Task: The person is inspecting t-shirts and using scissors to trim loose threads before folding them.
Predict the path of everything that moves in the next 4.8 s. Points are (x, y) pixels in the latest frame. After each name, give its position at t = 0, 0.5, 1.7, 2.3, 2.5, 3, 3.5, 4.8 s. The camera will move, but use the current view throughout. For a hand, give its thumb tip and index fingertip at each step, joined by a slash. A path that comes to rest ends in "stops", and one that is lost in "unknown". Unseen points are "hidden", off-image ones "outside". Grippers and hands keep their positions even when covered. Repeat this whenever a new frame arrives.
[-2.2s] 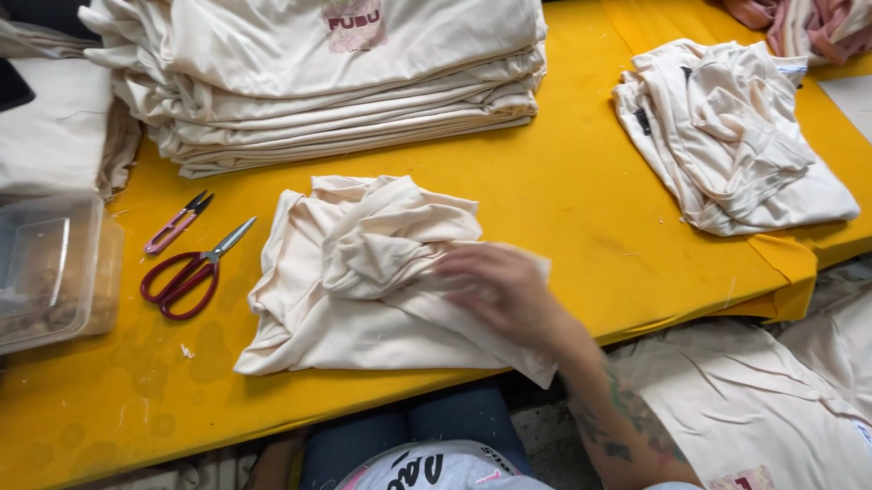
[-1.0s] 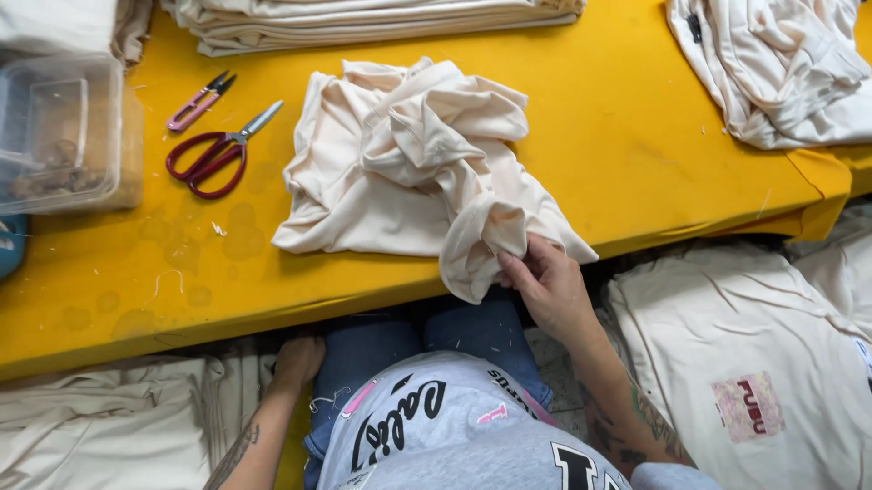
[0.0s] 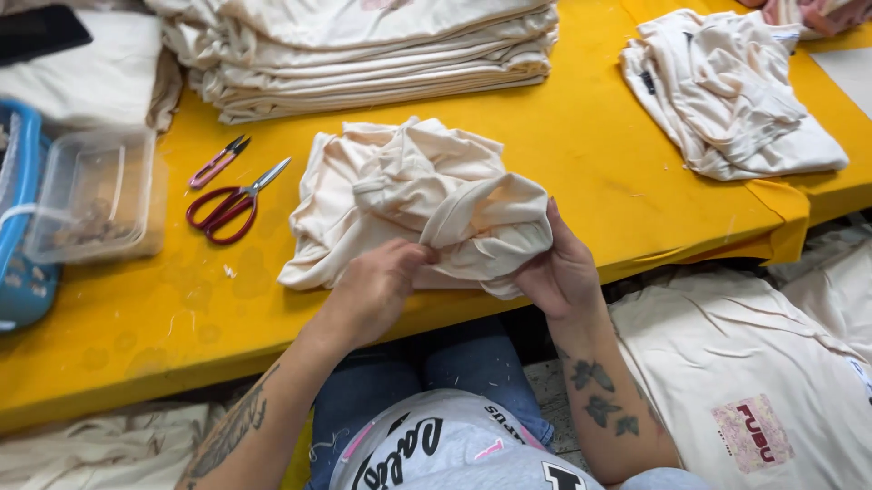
red-handled scissors: (238, 203) (238, 203) (372, 257) (383, 250) (362, 250) (375, 257) (385, 262) (385, 259)
left hand: (416, 260)/(436, 267) (329, 209)/(400, 205) (350, 281)/(357, 229) (364, 277)/(363, 233) (353, 278)/(342, 233) (360, 284)/(357, 234) (365, 292)/(370, 237) (366, 289)/(368, 241)
right hand: (547, 205)/(506, 189) (559, 188)/(540, 174) (477, 215)/(493, 195) (495, 227)/(512, 200) (568, 291)/(600, 271) (557, 384)/(551, 381) (492, 241)/(467, 226) (516, 241)/(468, 214)

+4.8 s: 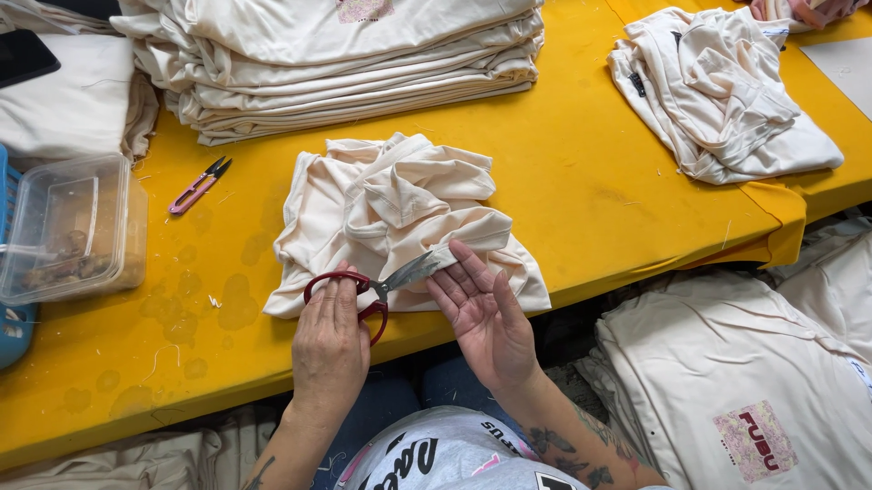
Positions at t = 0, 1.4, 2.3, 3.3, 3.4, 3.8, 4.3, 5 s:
cream t-shirt: (406, 223) (435, 224) (445, 223) stops
red-handled scissors: (368, 291) (189, 275) (189, 275) (207, 265) (203, 270) (185, 267) (262, 300) (291, 286)
left hand: (351, 321)/(350, 274) (237, 261)/(251, 257) (367, 329)/(349, 267) (212, 290)/(187, 277) (209, 291)/(187, 282) (215, 297)/(195, 264) (281, 311)/(266, 297) (280, 314)/(278, 262)
right hand: (502, 272)/(452, 243) (275, 210)/(279, 207) (491, 203)/(468, 209) (449, 235)/(439, 230) (433, 227)/(435, 224) (401, 250)/(413, 225) (406, 242)/(404, 227) (408, 239)/(401, 226)

